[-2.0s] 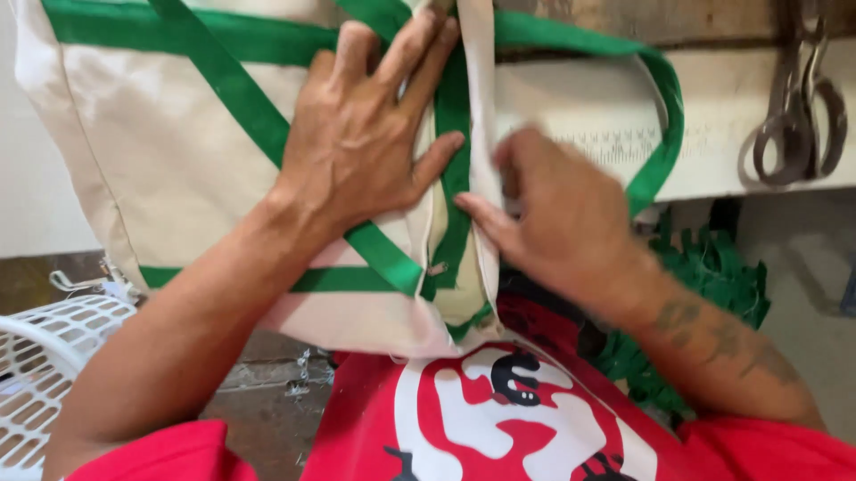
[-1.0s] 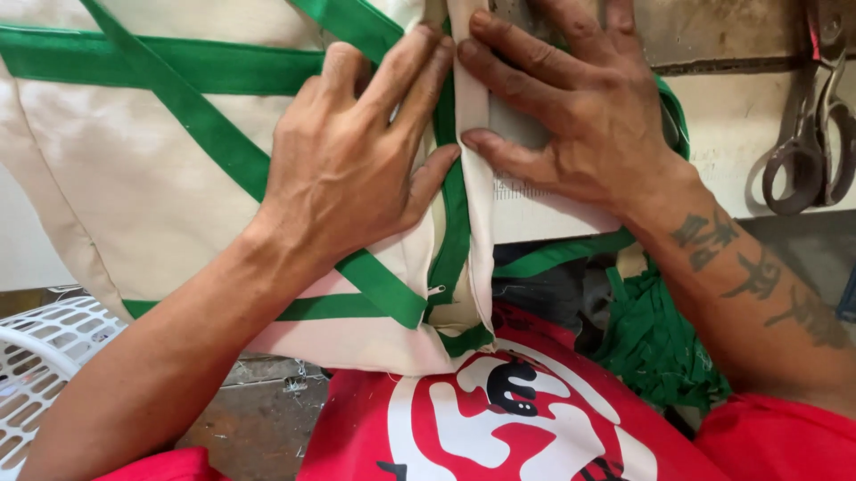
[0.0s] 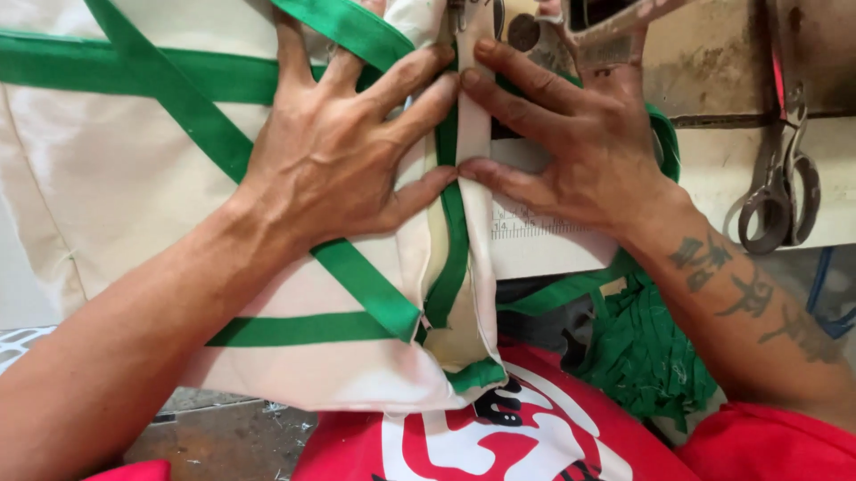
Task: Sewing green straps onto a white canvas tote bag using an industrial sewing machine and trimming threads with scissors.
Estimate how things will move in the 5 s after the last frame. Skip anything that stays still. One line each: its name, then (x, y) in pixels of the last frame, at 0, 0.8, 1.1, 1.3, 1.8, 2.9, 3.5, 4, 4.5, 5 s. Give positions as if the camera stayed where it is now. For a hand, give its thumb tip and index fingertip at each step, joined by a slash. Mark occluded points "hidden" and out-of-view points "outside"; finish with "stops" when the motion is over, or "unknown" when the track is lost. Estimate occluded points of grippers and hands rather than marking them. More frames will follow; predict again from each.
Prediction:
white canvas tote bag with green straps: (241, 180) (233, 175) (236, 187) (265, 198) (300, 234) (282, 236) (288, 246) (263, 237) (269, 228) (266, 229)
left hand: (462, 160)/(453, 74) (453, 153)/(457, 76) (449, 163)/(455, 86) (429, 350)/(464, 234) (487, 423)/(503, 417) (456, 300)/(473, 230) (454, 246)/(477, 203) (453, 255)/(478, 201) (475, 266)/(454, 162) (485, 264)/(462, 157)

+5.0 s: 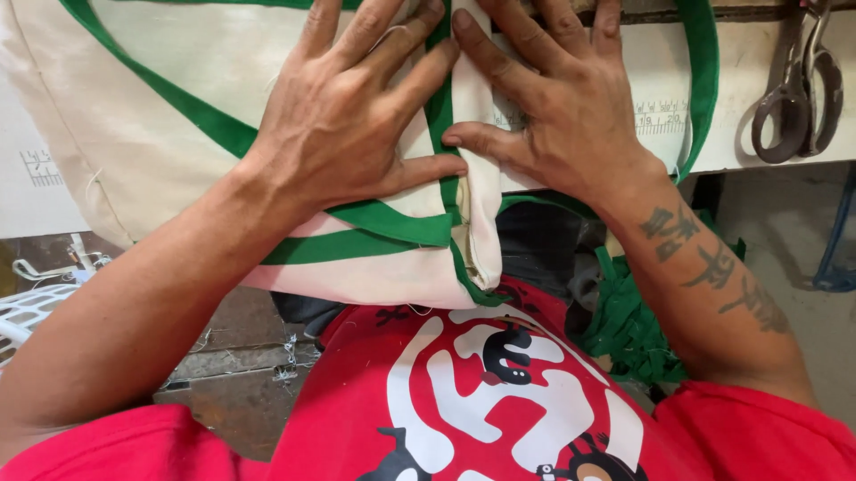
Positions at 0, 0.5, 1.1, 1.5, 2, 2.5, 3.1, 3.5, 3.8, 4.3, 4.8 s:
white canvas tote bag with green straps: (247, 114) (259, 103) (239, 48) (217, 29) (224, 21) (267, 48) (319, 156) (282, 93) (286, 106) (294, 112) (274, 83)
left hand: (476, 159)/(450, 36) (465, 137)/(442, 47) (452, 85)/outside (444, 51)/outside (411, 218)/(421, 84) (408, 241)/(403, 212) (389, 429)/(404, 262) (161, 54)/outside (432, 271)/(452, 254) (192, 217)/(267, 185) (437, 136)/(418, 126)
right hand: (443, 134)/(455, 19) (436, 133)/(448, 23) (435, 68)/outside (433, 39)/outside unknown

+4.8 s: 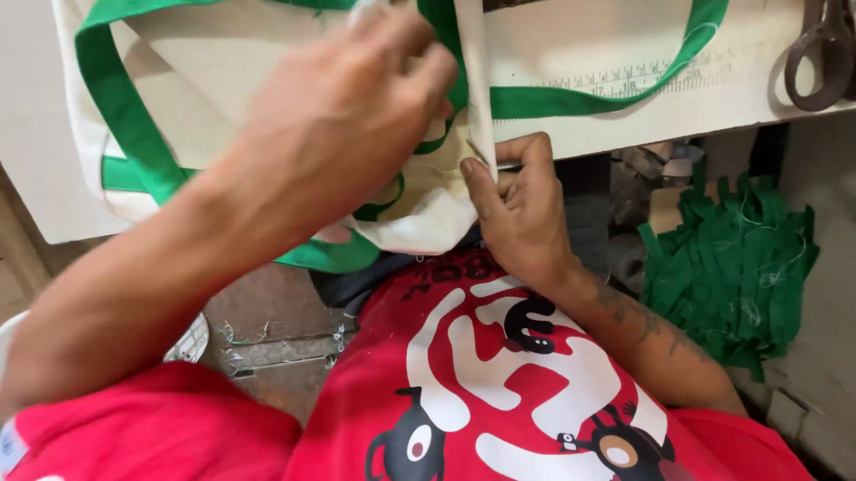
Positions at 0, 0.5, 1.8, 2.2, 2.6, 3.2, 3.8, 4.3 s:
white canvas tote bag with green straps: (281, 87) (274, 102) (281, 120) (280, 119) (277, 122) (271, 119) (271, 119) (265, 92)
left hand: (430, 118)/(410, 110) (425, 153)/(442, 122) (447, 101)/(434, 54) (430, 116)/(454, 51) (413, 142)/(439, 96) (447, 94)/(431, 48) (443, 127)/(426, 47) (441, 113)/(453, 58)
right hand: (471, 166)/(494, 167) (482, 170)/(490, 183) (463, 127)/(452, 29) (458, 135)/(449, 35) (454, 133)/(452, 20) (453, 137)/(446, 30) (454, 144)/(448, 46) (451, 138)/(445, 39)

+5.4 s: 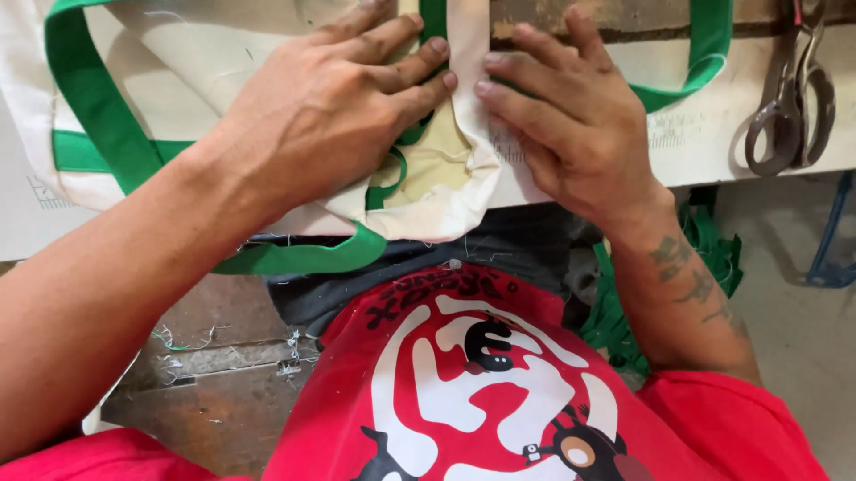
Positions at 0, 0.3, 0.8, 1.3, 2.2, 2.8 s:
white canvas tote bag with green straps: (247, 80) (244, 85) (248, 86) (249, 88) (251, 81) (245, 52)
left hand: (417, 114)/(452, 78) (420, 105)/(449, 70) (413, 115)/(448, 72) (400, 147)/(441, 97) (439, 145)/(459, 87) (432, 115)/(454, 68)
right hand: (501, 119)/(484, 87) (489, 158)/(471, 129) (477, 158)/(462, 130) (481, 161)/(458, 132) (523, 159)/(482, 123) (459, 100)/(460, 44)

